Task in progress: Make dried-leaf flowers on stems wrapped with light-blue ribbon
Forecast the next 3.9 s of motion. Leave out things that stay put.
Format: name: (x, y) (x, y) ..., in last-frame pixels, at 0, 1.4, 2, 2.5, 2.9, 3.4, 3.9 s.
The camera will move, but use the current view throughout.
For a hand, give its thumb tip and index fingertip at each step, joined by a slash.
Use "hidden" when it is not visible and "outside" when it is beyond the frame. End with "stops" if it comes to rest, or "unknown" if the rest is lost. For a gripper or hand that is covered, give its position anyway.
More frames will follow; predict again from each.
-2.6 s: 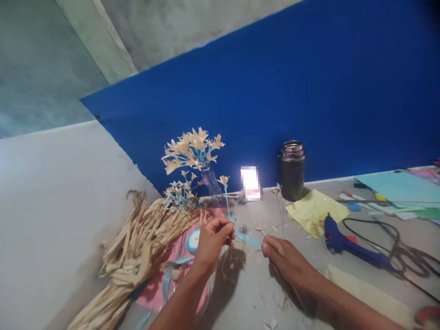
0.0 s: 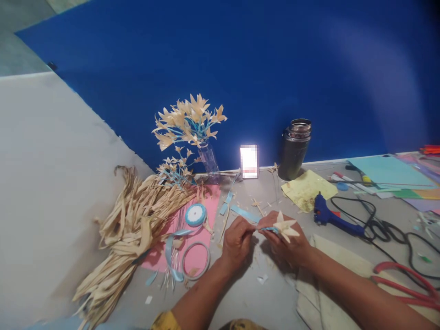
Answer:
dried-leaf flower with blue-wrapped stem: (276, 228) (263, 229) (260, 204) (244, 228) (226, 178) hidden hidden
left hand: (250, 230)/(257, 234) (249, 226)/(252, 229) (256, 224)/(255, 226) (241, 219)/(244, 222) (219, 190)/(222, 191) (278, 186)/(272, 186) unknown
right hand: (264, 230)/(257, 236) (264, 226)/(259, 230) (261, 221)/(257, 228) (263, 214)/(261, 218) (269, 208)/(267, 215) (271, 219)/(272, 225) (272, 214)/(273, 218)

